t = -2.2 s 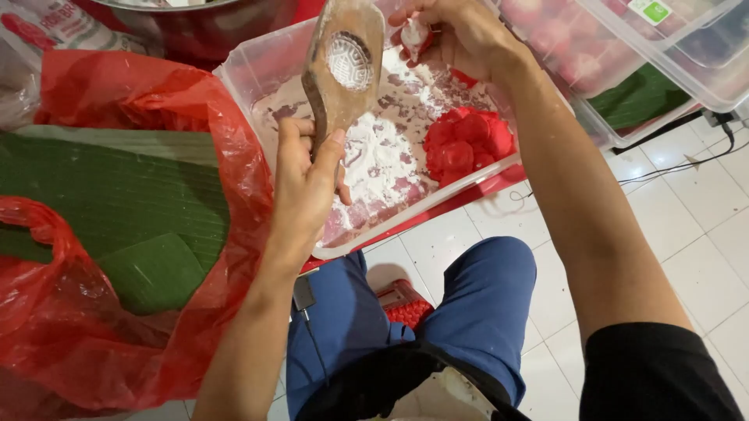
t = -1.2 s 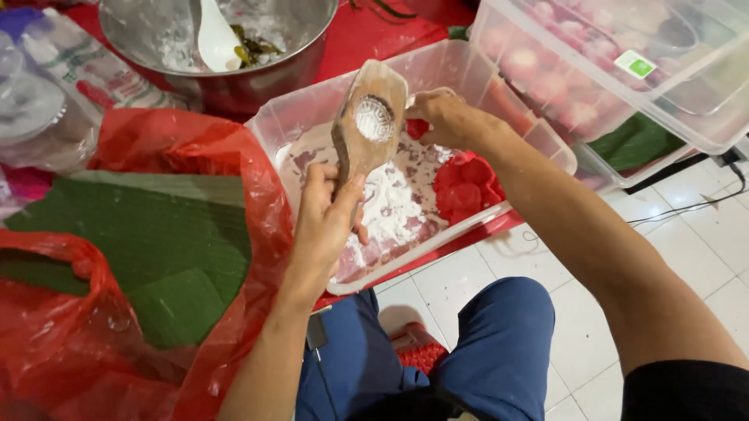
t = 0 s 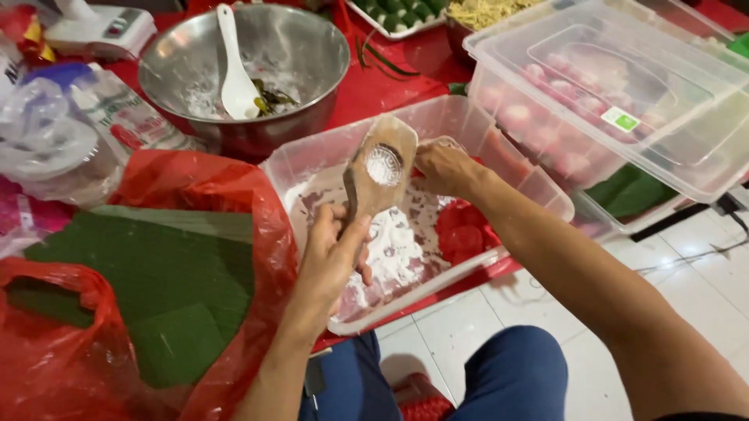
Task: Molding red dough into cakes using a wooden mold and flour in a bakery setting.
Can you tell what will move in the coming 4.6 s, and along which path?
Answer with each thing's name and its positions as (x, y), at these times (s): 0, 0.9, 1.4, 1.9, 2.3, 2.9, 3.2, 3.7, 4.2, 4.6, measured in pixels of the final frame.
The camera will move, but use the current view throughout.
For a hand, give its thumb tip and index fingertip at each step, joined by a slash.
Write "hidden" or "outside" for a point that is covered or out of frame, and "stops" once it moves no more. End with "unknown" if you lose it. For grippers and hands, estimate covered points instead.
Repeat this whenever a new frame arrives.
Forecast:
red dough ball: (417, 172) (421, 172) (423, 170) (425, 171) (424, 171) (425, 171) (424, 172) (423, 164) (419, 128) (405, 132)
right hand: (408, 184)/(426, 173) (408, 182)/(422, 176) (411, 176)/(413, 173) (416, 177)/(421, 175) (411, 178)/(406, 167) (418, 183)/(413, 169) (427, 180)/(426, 172) (422, 177)/(411, 164) (424, 125)/(414, 112) (407, 152)/(398, 114)

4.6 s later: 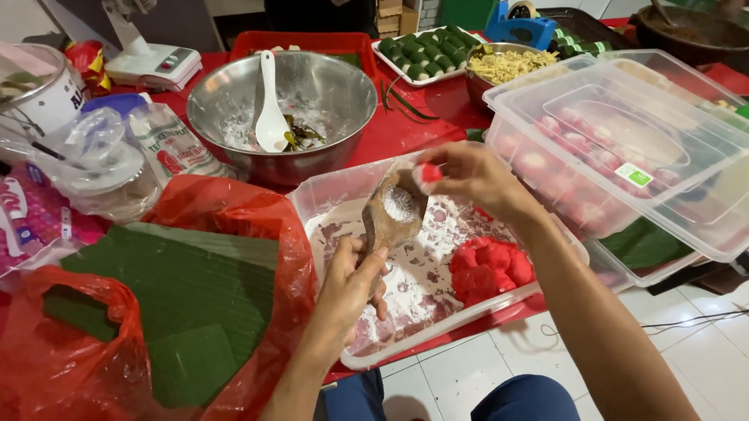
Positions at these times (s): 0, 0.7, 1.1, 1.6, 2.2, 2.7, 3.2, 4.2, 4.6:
wooden cake mold: (392, 216) (390, 219) (391, 219) (403, 230) (406, 227) (402, 220) stops
red dough ball: (428, 175) (400, 197) (403, 202) (415, 215) (428, 208) (413, 203) (412, 201) (412, 196) (411, 204)
left hand: (382, 250)/(376, 251) (385, 250)/(380, 252) (388, 250)/(379, 253) (396, 263)/(385, 257) (398, 261)/(388, 257) (390, 251)/(384, 253) stops
right hand: (430, 194)/(422, 158) (405, 210)/(384, 182) (412, 213)/(385, 188) (370, 162)/(368, 191) (388, 142)/(370, 176) (391, 159)/(388, 163) (421, 203)/(410, 180) (411, 197)/(407, 173) (406, 198)/(406, 187)

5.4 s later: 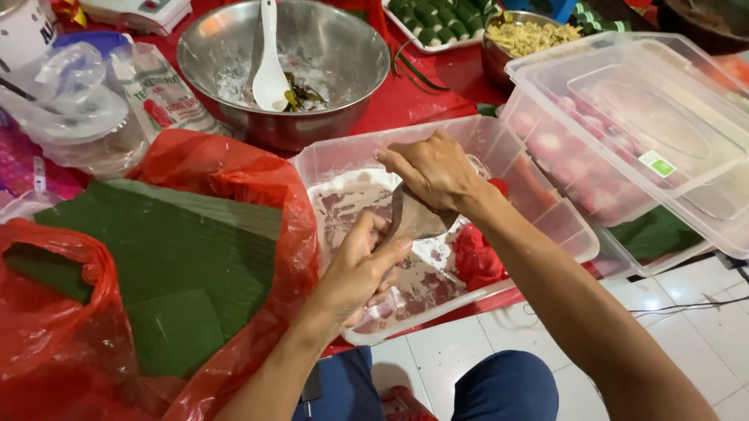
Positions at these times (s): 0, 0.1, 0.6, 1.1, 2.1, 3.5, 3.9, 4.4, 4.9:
wooden cake mold: (418, 215) (418, 213) (423, 205) (417, 201) (427, 207) (421, 212) (426, 215) (425, 219) (434, 207)
red dough ball: (432, 182) (433, 183) (438, 185) (432, 179) (441, 189) (436, 197) (439, 201) (446, 206) (447, 189)
right hand: (379, 153)/(389, 173) (382, 153)/(400, 173) (411, 122)/(397, 156) (439, 179)/(437, 163) (402, 125)/(399, 151) (384, 137)/(388, 142) (384, 143)/(384, 158) (383, 142)/(399, 174) (417, 103)/(399, 149)

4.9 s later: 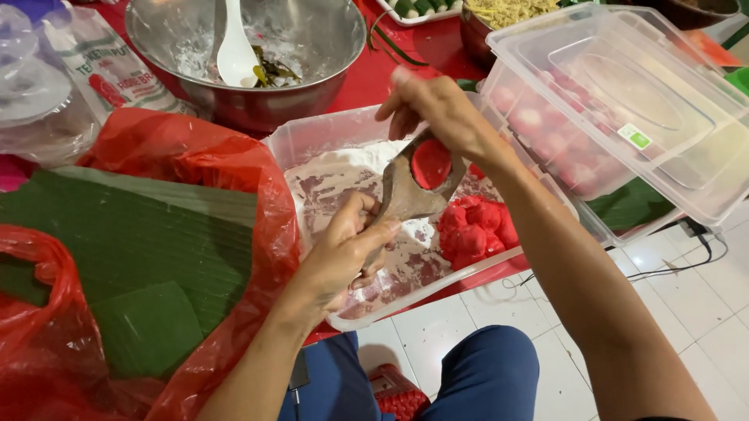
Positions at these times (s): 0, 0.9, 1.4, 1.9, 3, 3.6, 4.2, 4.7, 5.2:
wooden cake mold: (418, 184) (419, 179) (413, 183) (408, 181) (415, 181) (411, 194) (406, 194) (406, 196) (414, 185)
red dough ball: (431, 164) (437, 153) (427, 162) (422, 159) (426, 163) hidden hidden (421, 182) (428, 169)
right hand: (398, 72)/(379, 124) (448, 151)/(439, 127) (429, 157)/(418, 137) (421, 149)/(414, 134) (428, 127)/(421, 123) (369, 133)/(385, 145) (363, 137)/(381, 109) (368, 128)/(393, 131) (450, 60)/(419, 84)

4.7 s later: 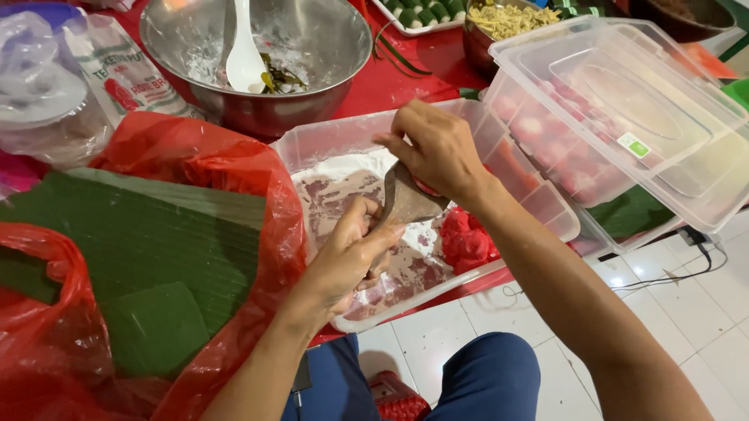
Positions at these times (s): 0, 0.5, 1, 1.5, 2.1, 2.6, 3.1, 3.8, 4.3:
red dough ball: (426, 186) (433, 173) (427, 173) hidden hidden (435, 177) (442, 172) (438, 178) (435, 178)
right hand: (376, 132)/(399, 136) (456, 69)/(426, 91) (403, 116)/(361, 124) (374, 140)/(385, 160) (378, 142)/(375, 133) (414, 107)/(387, 137) (421, 102)/(377, 138) (429, 93)/(396, 116) (413, 91)/(379, 109)

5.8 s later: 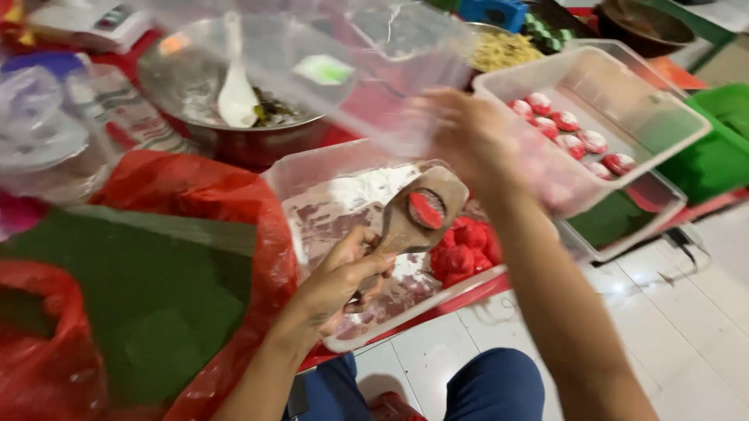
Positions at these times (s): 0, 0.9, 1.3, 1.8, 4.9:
wooden cake mold: (415, 219) (413, 213) (392, 214) (390, 218) hidden
red dough ball: (426, 209) (424, 204) (410, 199) (413, 197) (590, 227)
clear plastic lid with green sticker: (328, 53) (226, 85) stops
left hand: (392, 258)/(387, 250) (388, 255)/(382, 246) (386, 252)/(371, 237) (383, 252)/(370, 244) unknown
right hand: (455, 94)/(438, 98) (440, 173)/(433, 155) (394, 209)/(403, 176) (434, 184)/(423, 175) (588, 226)/(576, 217)

